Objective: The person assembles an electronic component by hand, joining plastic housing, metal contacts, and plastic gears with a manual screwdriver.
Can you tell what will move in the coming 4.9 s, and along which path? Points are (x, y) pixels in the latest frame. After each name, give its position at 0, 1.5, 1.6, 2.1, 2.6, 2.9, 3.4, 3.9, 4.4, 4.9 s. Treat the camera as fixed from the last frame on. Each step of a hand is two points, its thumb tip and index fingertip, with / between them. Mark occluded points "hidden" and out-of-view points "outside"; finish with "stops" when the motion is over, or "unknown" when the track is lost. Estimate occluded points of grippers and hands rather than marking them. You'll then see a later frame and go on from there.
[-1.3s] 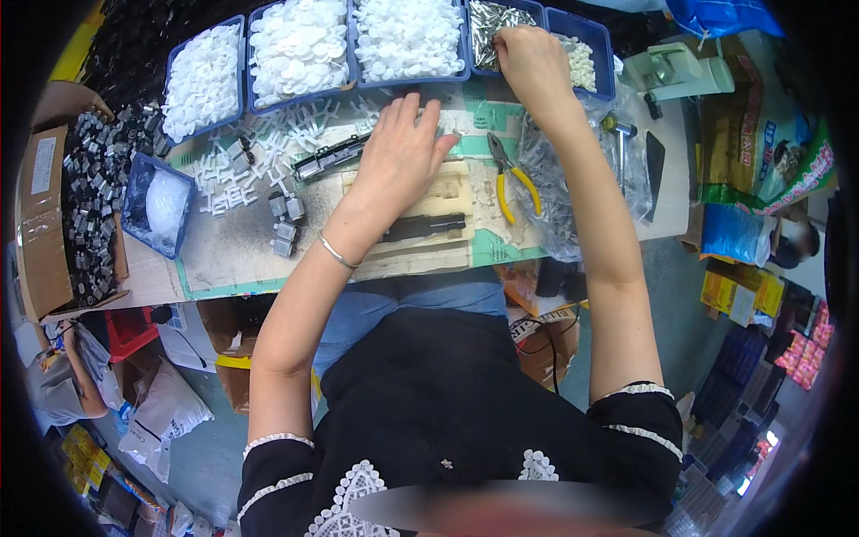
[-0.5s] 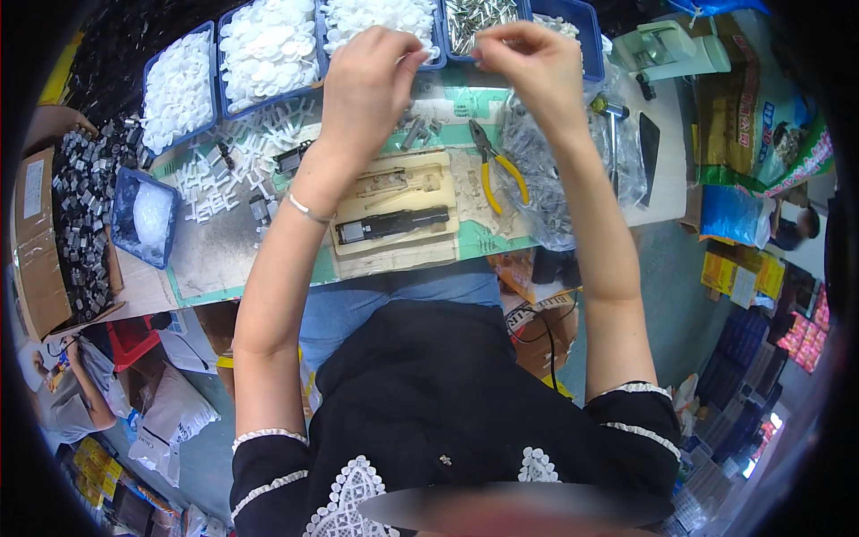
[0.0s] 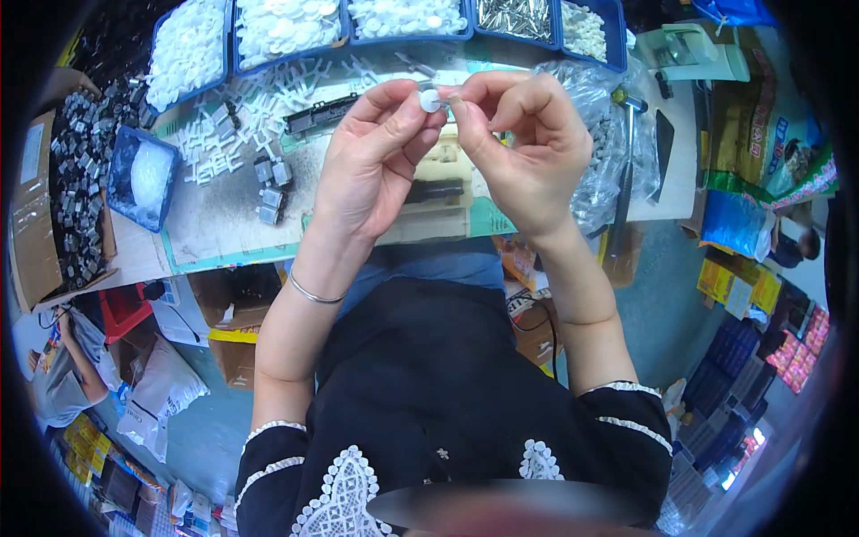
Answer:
white plastic gear: (429, 99) hidden (382, 196) (382, 196) (382, 196) hidden hidden hidden hidden hidden
white plastic gear: hidden hidden hidden hidden (357, 58) (382, 113) (393, 159) (399, 197) stops
thin metal pin: hidden hidden hidden hidden (459, 44) (399, 114) (404, 160) hidden hidden hidden
left hand: (401, 105)/(409, 86) (387, 203)/(374, 201) (333, 139)/(324, 126) (337, 28)/(324, 33) (354, 70)/(358, 63) (376, 136)/(380, 124) (382, 175)/(351, 142) (387, 224)/(377, 196) (415, 249)/(407, 207) (385, 206)/(372, 194)
right hand: (455, 110)/(484, 119) (511, 22)/(519, 18) (518, 12)/(517, 10) (509, 9)/(512, 8) (470, 25)/(466, 19) (407, 122)/(436, 114) (409, 171)/(417, 161) (421, 205)/(419, 196) (417, 208)/(413, 196) (524, 13)/(530, 4)

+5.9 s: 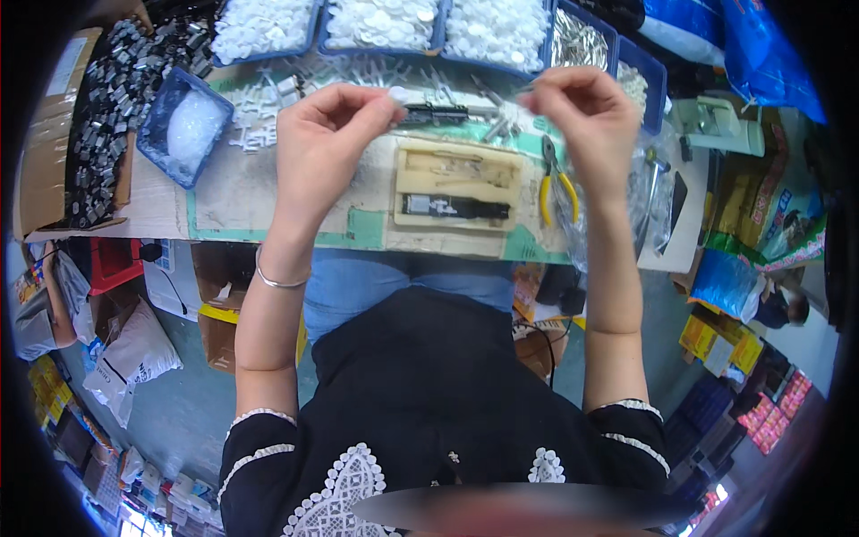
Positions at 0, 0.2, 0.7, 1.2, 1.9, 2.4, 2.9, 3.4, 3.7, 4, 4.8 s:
white plastic gear: (397, 95) (444, 147) (457, 183) (468, 206) (459, 208) stops
thin metal pin: (523, 91) (464, 150) (468, 180) hidden hidden hidden hidden hidden hidden hidden hidden
left hand: (387, 98)/(388, 97) (434, 148)/(440, 146) (454, 202)/(429, 174) (429, 225)/(434, 199) (441, 238)/(452, 216) (436, 237)/(452, 211) (441, 245)/(454, 219) (436, 252)/(459, 227) (325, 146)/(318, 125) (328, 141)/(319, 131) (332, 125)/(316, 119)
right hand: (535, 89)/(541, 88) (476, 159)/(502, 156) (476, 185)/(488, 174) (480, 215)/(488, 209) (473, 219)/(479, 214) (475, 219)/(476, 208) (478, 219)/(471, 200) (491, 214)/(489, 195) (603, 189)/(620, 166) (589, 182)/(613, 158) (568, 121)/(573, 114)

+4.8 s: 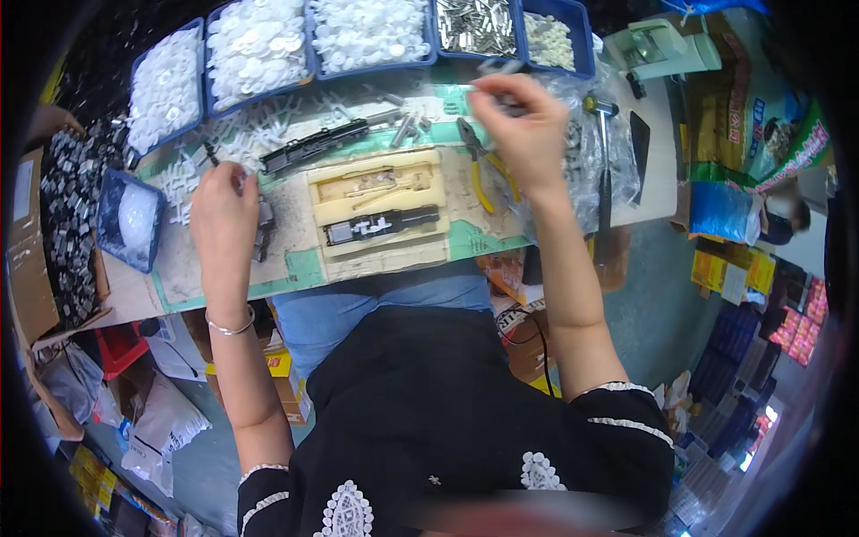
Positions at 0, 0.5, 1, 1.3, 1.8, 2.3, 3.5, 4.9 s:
white forked plastic piston: hidden hidden (196, 208) (118, 273) (131, 235) (174, 234) (372, 256) hidden
grey plastic tube: (499, 70) (444, 103) (473, 101) (480, 105) (451, 119) (361, 182) (396, 257) (408, 225)
left hand: (251, 178)/(237, 177) (237, 180)/(230, 181) (221, 207)/(205, 197) (117, 270)/(104, 261) (136, 235)/(132, 225) (169, 239)/(166, 223) (367, 270)/(362, 248) (104, 109)/(98, 90)
right hand: (474, 96)/(477, 87) (433, 117)/(449, 113) (460, 105)/(473, 93) (483, 103)/(481, 89) (462, 134)/(461, 108) (386, 211)/(377, 170) (421, 278)/(415, 254) (461, 200)/(458, 182)

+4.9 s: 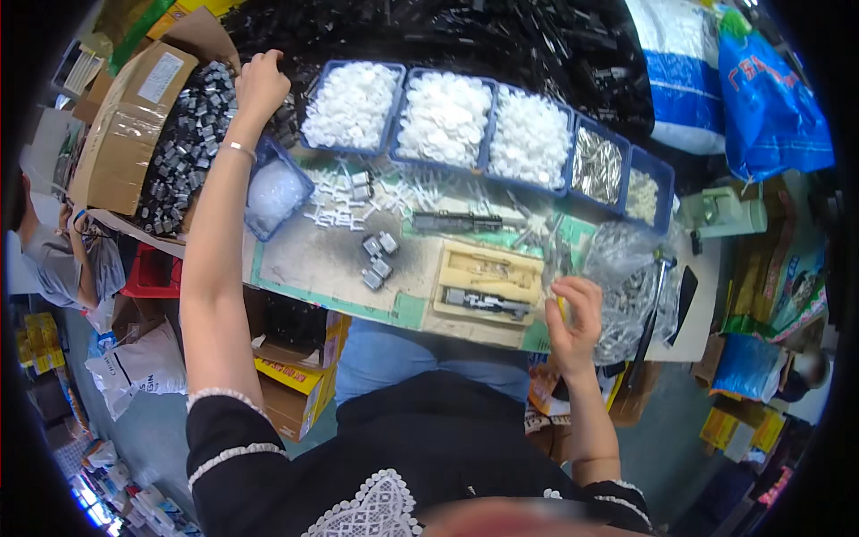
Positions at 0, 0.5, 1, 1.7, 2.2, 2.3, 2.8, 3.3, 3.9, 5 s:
small hammer with yellow tip: (655, 302) (655, 302) (655, 302) (655, 302) (655, 302) (655, 302) (662, 292) (638, 323) (533, 332) (498, 312)
black plastic housing cover: hidden hidden (255, 52) (370, 219) (486, 340) (489, 343) (496, 300) (500, 299) (500, 300) (475, 295)
left hand: (279, 75)/(280, 54) (290, 77)/(294, 56) (287, 55)/(286, 45) (357, 208)/(372, 199) (459, 348)/(472, 328) (463, 352)/(479, 334) (472, 309)/(484, 290) (481, 311)/(491, 292) (486, 305)/(482, 295) (472, 349)/(469, 351)
right hand: (550, 303)/(554, 289) (544, 295)/(546, 285) (535, 251)/(533, 236) (491, 222)/(492, 201) (504, 344)/(497, 336) (504, 353)/(499, 343) (660, 270)/(672, 267) (622, 316)/(631, 291) (525, 329)/(526, 305) (500, 311)/(501, 286)

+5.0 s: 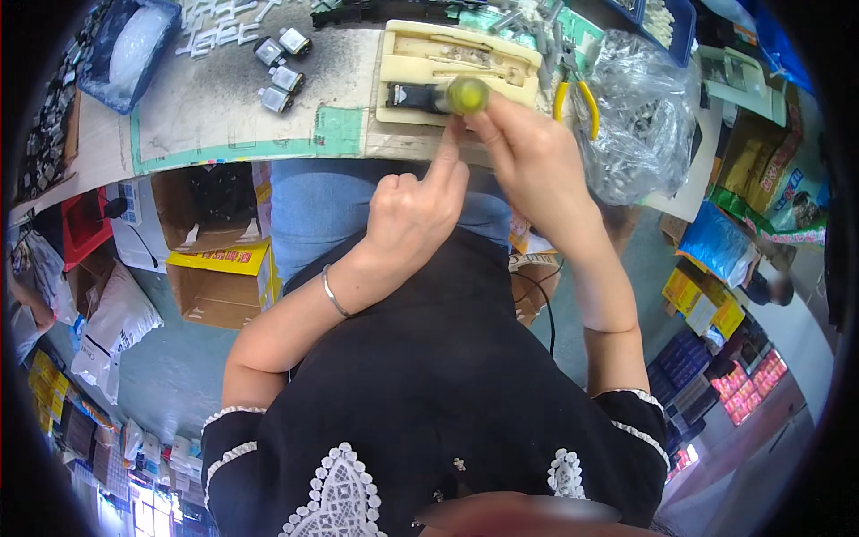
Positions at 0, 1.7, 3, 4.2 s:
yellow-handled pliers: (573, 91) (602, 93) (565, 136) hidden
small hammer with yellow tip: (483, 118) (674, 146) stops
black housing fitted with motor: (440, 102) (436, 78) (329, 218) hidden
black plastic housing cover: (438, 97) (445, 75) (329, 215) hidden
long black plastic housing half: outside outside outside (452, 33)
grey plastic tube: hidden (472, 11) (347, 214) hidden
left hand: (437, 181)/(434, 183) (456, 69)/(463, 48) (344, 223)/(358, 215) (332, 33)/(330, 6)
right hand: (483, 119)/(479, 82) (618, 118)/(599, 112) (544, 170)/(568, 174) (537, 66)/(520, 43)

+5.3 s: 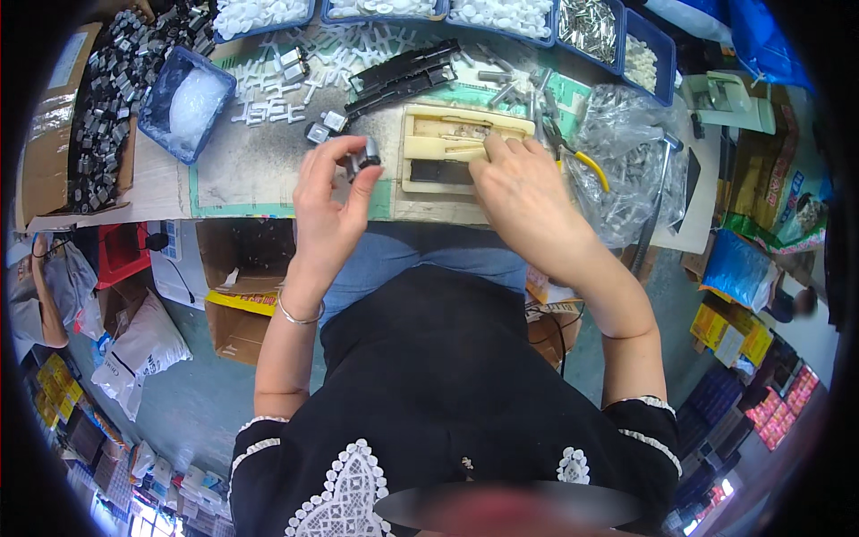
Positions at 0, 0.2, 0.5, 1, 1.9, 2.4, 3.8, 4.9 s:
long black plastic housing half: (446, 172) (446, 172) (447, 172) (448, 173) (470, 171) stops
small silver motor: (362, 158) (405, 170) (431, 183) (422, 171) (431, 168) (430, 169) hidden hidden
left hand: (373, 168)/(360, 144) (389, 174)/(398, 154) (423, 194)/(424, 166) (335, 103)/(331, 90) (413, 191)/(425, 175) (490, 49)/(494, 33) (462, 177)/(448, 159) (456, 197)/(448, 187)
right hand: (483, 189)/(494, 184) (432, 192)/(435, 169) (447, 199)/(446, 177) (443, 194)/(435, 181) (497, 194)/(505, 193) (576, 28)/(582, 22) (493, 166)/(496, 159) (518, 121)/(531, 109)

